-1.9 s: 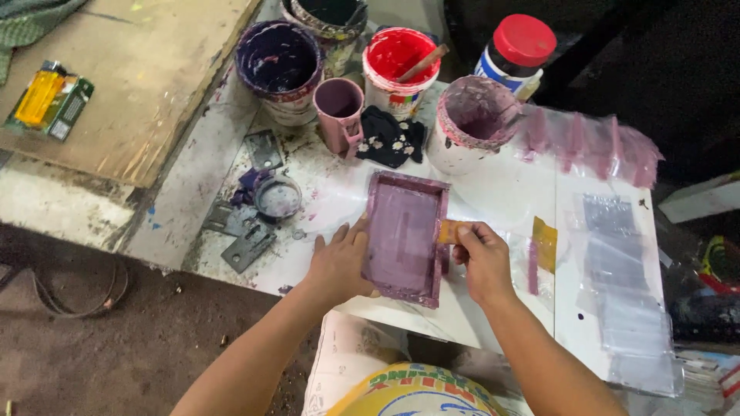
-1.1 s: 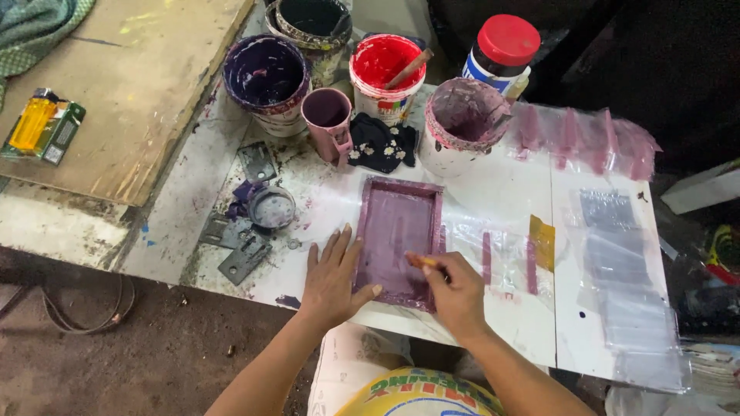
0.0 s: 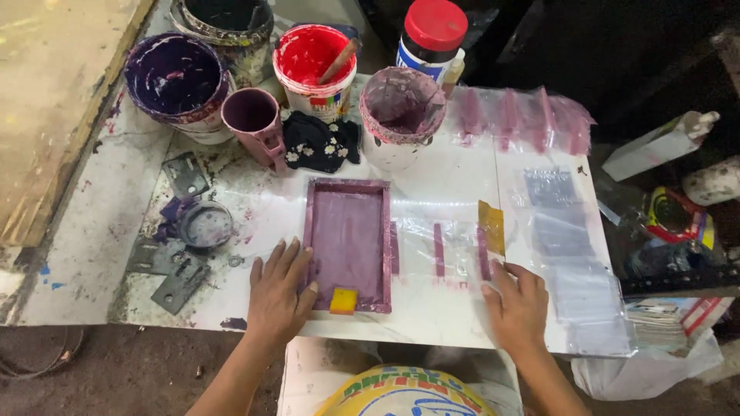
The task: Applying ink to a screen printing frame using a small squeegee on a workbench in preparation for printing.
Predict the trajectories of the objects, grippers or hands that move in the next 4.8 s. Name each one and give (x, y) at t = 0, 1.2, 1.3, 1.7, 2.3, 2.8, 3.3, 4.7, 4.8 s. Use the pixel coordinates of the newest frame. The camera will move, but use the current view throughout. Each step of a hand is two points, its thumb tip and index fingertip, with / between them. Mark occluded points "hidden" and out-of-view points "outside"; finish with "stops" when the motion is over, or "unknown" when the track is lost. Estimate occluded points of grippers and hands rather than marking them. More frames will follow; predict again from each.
small yellow squeegee: (343, 300) (343, 300) (343, 300) (343, 302) (348, 265) (352, 296) (351, 200) (351, 295) (350, 278)
left hand: (312, 285)/(309, 250) (312, 281)/(309, 249) (315, 283)/(310, 248) (323, 292)/(311, 254) (333, 313)/(308, 254) (333, 313)/(311, 256) (330, 306)/(310, 255) (338, 308)/(314, 253) (330, 307)/(312, 257)
right hand: (488, 287)/(494, 265) (481, 291)/(494, 272) (487, 291)/(499, 271) (339, 326)/(341, 292) (348, 270)/(344, 270) (351, 295)/(349, 300) (351, 204)/(352, 199) (362, 299)/(356, 299) (351, 276)/(353, 277)

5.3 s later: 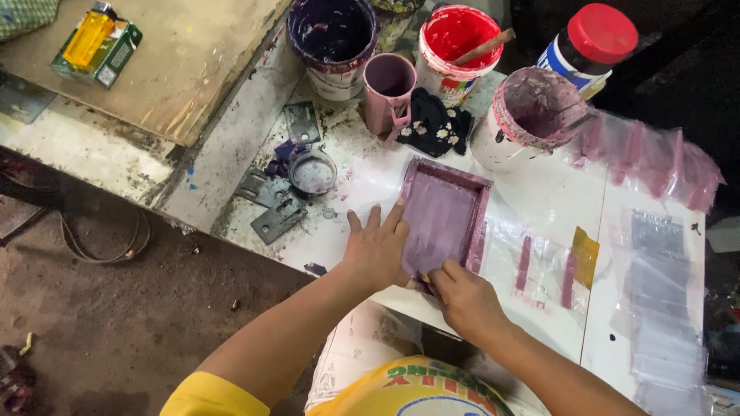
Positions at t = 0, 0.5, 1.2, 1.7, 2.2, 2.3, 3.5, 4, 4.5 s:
small yellow squeegee: (428, 278) (452, 213) (460, 192) (426, 234) (456, 206) (451, 224) (441, 210) (423, 267) (458, 209)
right hand: (434, 284)/(436, 284) (454, 217)/(459, 218) (465, 197)/(466, 192) (434, 242)/(431, 242) (458, 214)/(459, 213) (455, 232)/(455, 231) (448, 216)/(443, 214) (433, 278)/(432, 269) (457, 213)/(460, 216)

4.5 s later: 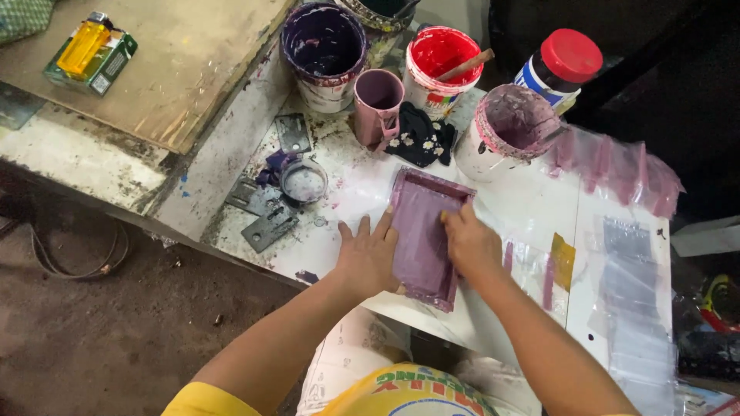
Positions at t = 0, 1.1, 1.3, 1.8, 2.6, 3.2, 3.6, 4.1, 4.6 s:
small yellow squeegee: (446, 217) (405, 282) (441, 231) (422, 283) (417, 279) (422, 208) (419, 273) (428, 225) (432, 235)
right hand: (446, 220)/(449, 223) (417, 293)/(409, 280) (445, 238)/(440, 234) (429, 291)/(429, 290) (426, 288)/(421, 280) (427, 210)/(427, 211) (429, 272)/(418, 272) (436, 233)/(435, 228) (436, 239)/(434, 236)

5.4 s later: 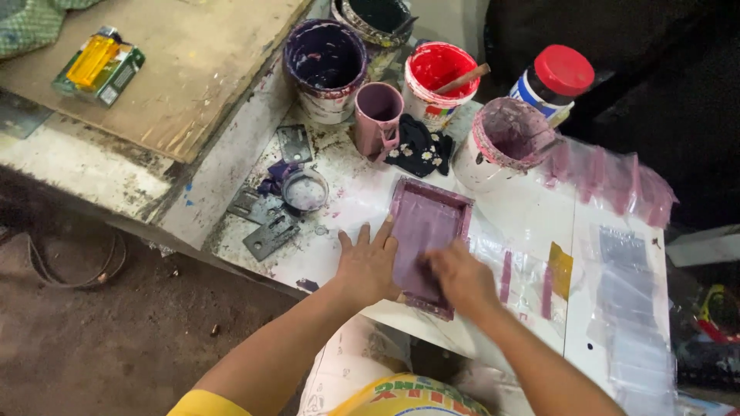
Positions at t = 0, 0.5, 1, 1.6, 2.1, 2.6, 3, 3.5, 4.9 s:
small yellow squeegee: (424, 259) (419, 244) (430, 247) (422, 295) (435, 233) (438, 213) (419, 254) (451, 204) (422, 261)
right hand: (432, 261)/(433, 257) (426, 249)/(421, 250) (441, 254)/(437, 250) (432, 304)/(427, 297) (435, 236)/(436, 236) (439, 218)/(441, 216) (429, 259)/(423, 259) (453, 209)/(454, 205) (432, 269)/(423, 263)

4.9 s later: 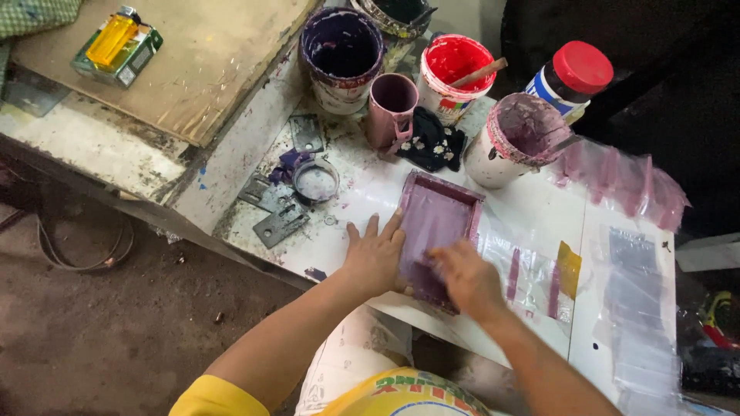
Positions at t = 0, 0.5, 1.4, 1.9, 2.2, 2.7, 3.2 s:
small yellow squeegee: (430, 254) (431, 273) (422, 272) (420, 288) (427, 270) (426, 281) (429, 287)
left hand: (411, 292)/(398, 238) (410, 290)/(397, 239) (409, 288)/(396, 237) (405, 264)/(399, 231) (417, 291)/(401, 234) (411, 267)/(398, 234) (402, 248)/(382, 216)
right hand: (440, 263)/(431, 256) (434, 284)/(428, 277) (429, 283)/(426, 278) (421, 296)/(419, 287) (438, 272)/(431, 265) (427, 290)/(430, 287) (494, 313)/(498, 296)

